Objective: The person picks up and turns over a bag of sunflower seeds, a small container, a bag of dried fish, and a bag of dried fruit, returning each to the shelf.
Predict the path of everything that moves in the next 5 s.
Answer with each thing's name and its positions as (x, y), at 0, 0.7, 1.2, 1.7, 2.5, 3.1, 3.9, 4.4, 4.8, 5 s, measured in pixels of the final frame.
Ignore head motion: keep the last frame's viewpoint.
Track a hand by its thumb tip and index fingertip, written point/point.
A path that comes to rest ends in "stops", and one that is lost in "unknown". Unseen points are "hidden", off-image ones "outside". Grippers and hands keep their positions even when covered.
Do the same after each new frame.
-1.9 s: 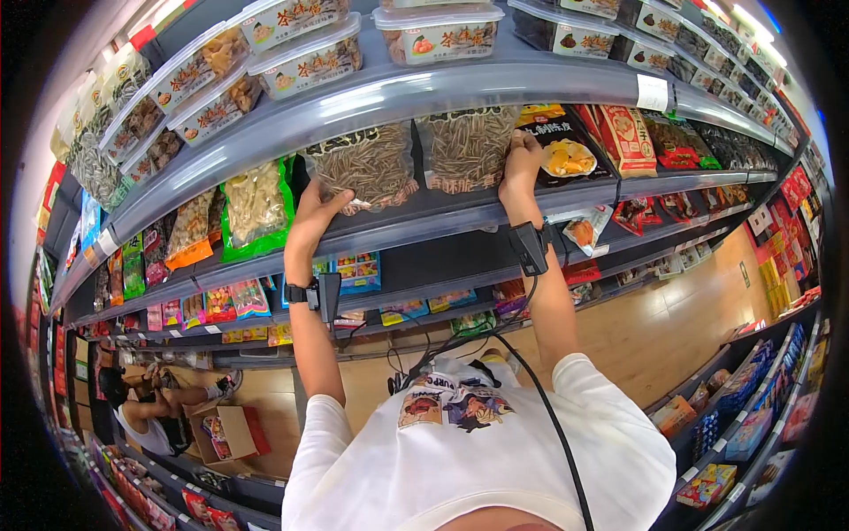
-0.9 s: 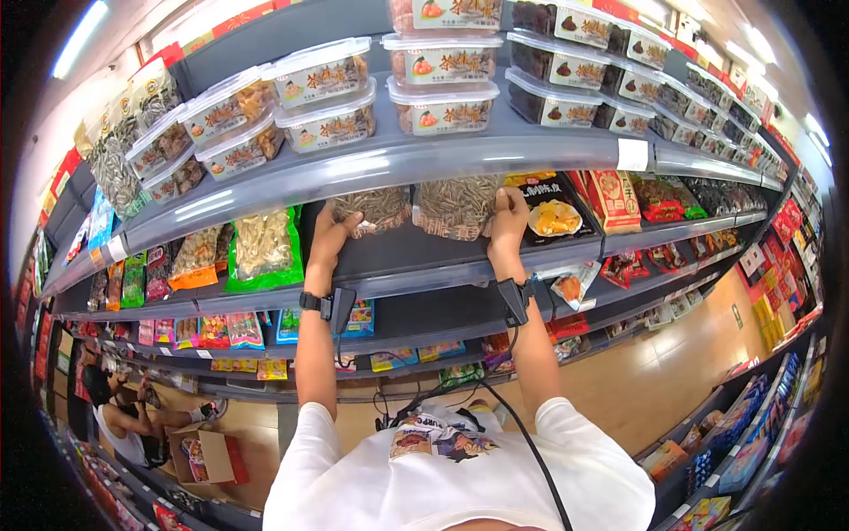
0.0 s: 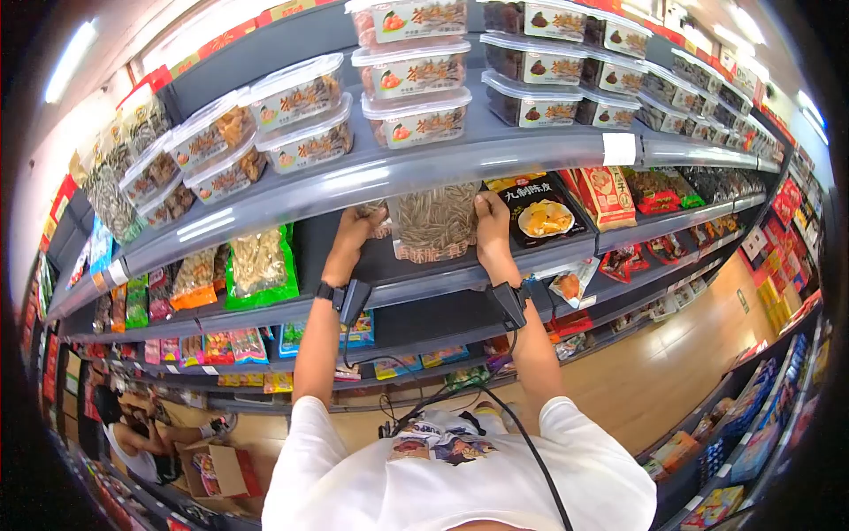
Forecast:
left hand: (382, 211)/(381, 202) (393, 200)/(396, 191) (381, 192)/(388, 182) (384, 193)/(386, 180) (373, 189)/(382, 181) (385, 188)/(401, 179) (388, 189)/(401, 184) (253, 267)/(235, 258) (246, 266)/(228, 271) (250, 265)/(227, 268)
right hand: (477, 196)/(471, 201) (476, 196)/(471, 203) (480, 172)/(464, 167) (487, 173)/(470, 167) (488, 175)/(468, 171) (496, 172)/(480, 170) (492, 182)/(476, 182) (436, 261)/(431, 253) (275, 258)/(287, 256) (275, 257)/(286, 253)

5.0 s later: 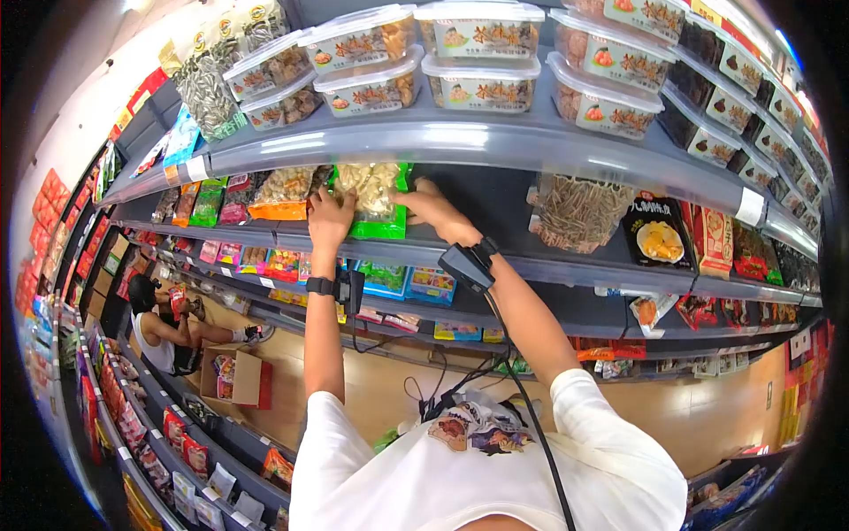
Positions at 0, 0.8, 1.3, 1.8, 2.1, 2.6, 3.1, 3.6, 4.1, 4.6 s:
green-edged bag of pale snacks: (371, 196) (377, 201) (377, 202) (385, 206) (413, 213) (437, 222) (419, 225) (419, 222) (427, 216) (427, 207)
left hand: (354, 192)/(325, 189) (359, 199)/(326, 186) (351, 207)/(330, 186) (357, 215)/(339, 187) (377, 219)/(362, 186) (391, 195)/(391, 178) (376, 195)/(383, 194) (387, 182)/(393, 182) (384, 181)/(392, 168) (391, 166)/(402, 164)
right hand: (390, 193)/(400, 191) (388, 182)/(396, 170) (388, 185)/(393, 176) (398, 186)/(419, 174) (433, 190)/(455, 179) (470, 198)/(489, 194) (444, 191)/(460, 175) (447, 197)/(474, 185) (457, 174)/(467, 173) (455, 182)/(482, 176)

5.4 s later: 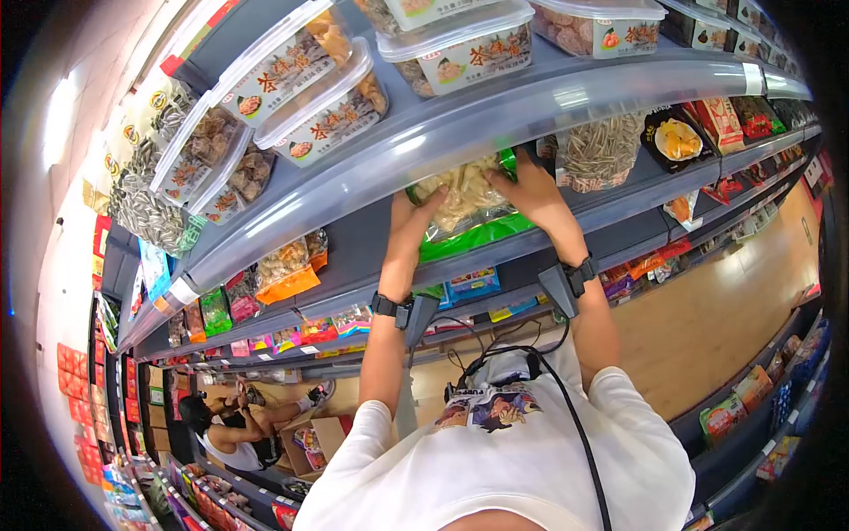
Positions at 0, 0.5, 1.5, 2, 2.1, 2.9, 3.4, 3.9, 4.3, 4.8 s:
green-edged bag of pale snacks: (468, 203) (465, 207) (461, 220) stops
orange-edged bag of nuts: (285, 269) (285, 269) (296, 277) (306, 276) (310, 275) (347, 270) (351, 270) (348, 273) (358, 268) (360, 268)
left hand: (446, 189)/(416, 168) (440, 192)/(426, 177) (281, 278)/(264, 268) (274, 273)/(269, 266) (277, 272)/(274, 266) (317, 259)/(315, 250) (315, 259)/(314, 251) (314, 260)/(309, 252) stops
right hand: (488, 174)/(514, 156) (486, 173)/(510, 154) (301, 258)/(309, 247) (314, 250)/(319, 236) (319, 252)/(325, 238) (365, 253)/(371, 235) (365, 253)/(375, 249) (359, 260)/(375, 241) (392, 220)/(410, 192) (503, 174)/(509, 162)

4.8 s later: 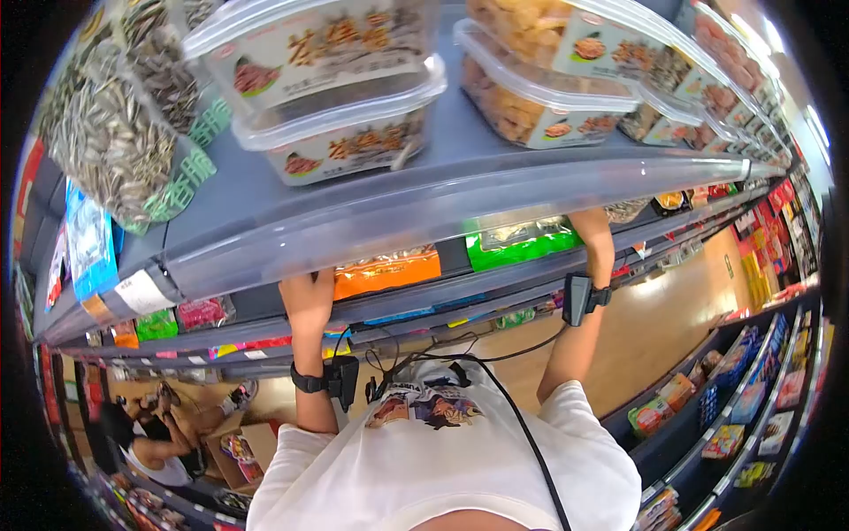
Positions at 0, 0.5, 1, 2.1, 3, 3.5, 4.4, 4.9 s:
orange-edged bag of nuts: (385, 269) (365, 253) stops
magenta bag of dried plums: (204, 312) (204, 312) (204, 312) (223, 293) (234, 296) (229, 300) (246, 292) (246, 284)
left hand: (325, 256)/(314, 244) (328, 256)/(317, 244) (207, 285)/(187, 276) (199, 290)/(177, 288) (205, 285)/(185, 273) (204, 267)/(202, 253) (212, 267)/(205, 247) (203, 242)/(203, 222)
right hand: (558, 195)/(560, 184) (556, 196)/(560, 185) (545, 189)/(557, 174) (228, 252)/(239, 251) (223, 257)/(233, 238) (220, 267)/(237, 244) (241, 272)/(253, 239) (224, 257)/(245, 230)

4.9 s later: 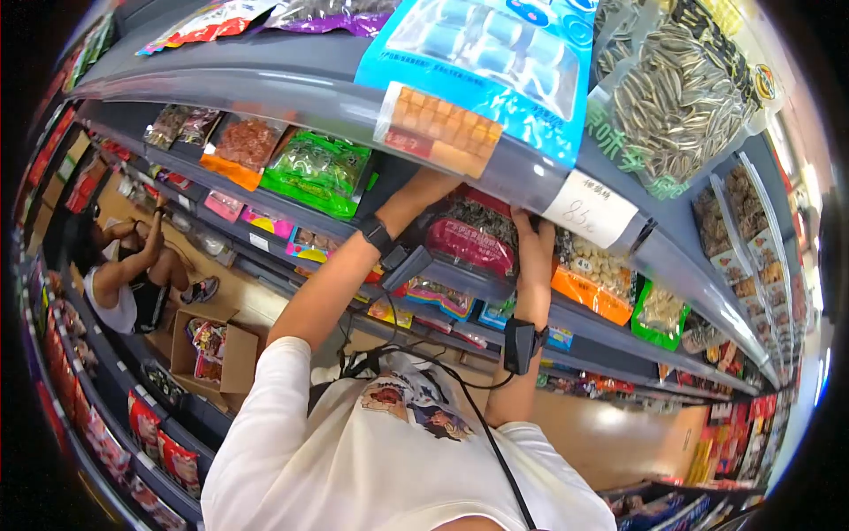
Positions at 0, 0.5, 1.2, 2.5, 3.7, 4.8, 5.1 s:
green bag of dried fruit: (318, 171) (318, 171) (331, 170) (346, 180) (367, 184) (356, 180) (356, 180)
left hand: (477, 165)/(472, 145) (445, 197)/(426, 133) (303, 188)/(290, 157) (336, 149)/(323, 127) (353, 153)/(338, 128) (215, 145)/(210, 130) (220, 150)/(213, 137)
right hand: (516, 204)/(529, 194) (521, 218)/(543, 204) (376, 149)/(385, 146) (363, 168)/(400, 162) (381, 172)/(417, 160) (274, 140)/(292, 127) (264, 135)/(289, 120)

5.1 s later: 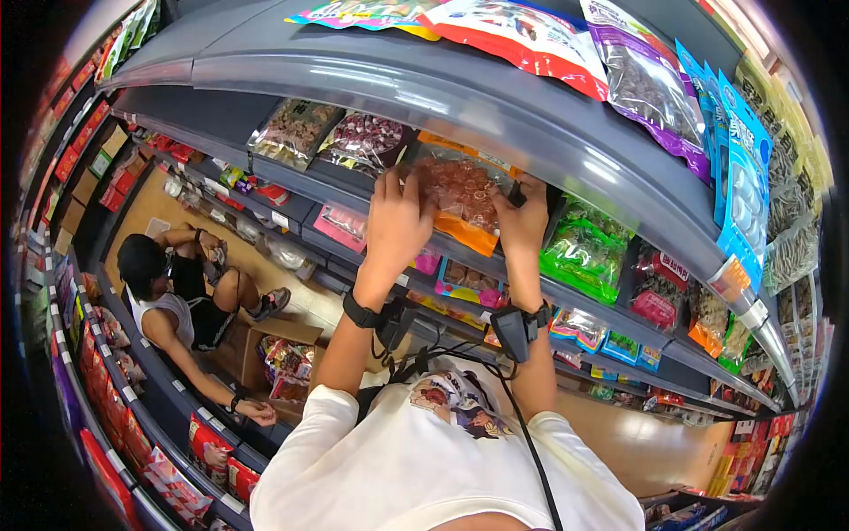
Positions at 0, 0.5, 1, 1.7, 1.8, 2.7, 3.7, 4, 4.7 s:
orange bag of red dried fruit: (463, 192) (479, 196) (487, 204) (476, 205) (474, 203) (472, 206) (484, 197) (484, 198) (477, 197)
left hand: (431, 196)/(416, 174) (444, 187)/(426, 161) (468, 188)/(447, 163) (474, 161)/(462, 143) (469, 156)/(458, 143) (475, 151)/(472, 139) (478, 174)/(443, 135) (477, 172)/(447, 137) (478, 162)/(457, 133)
right hand: (495, 189)/(520, 175) (514, 198)/(538, 188) (517, 203)/(542, 186) (509, 189)/(541, 174) (509, 184)/(538, 169) (512, 181)/(532, 166) (514, 185)/(548, 176) stops

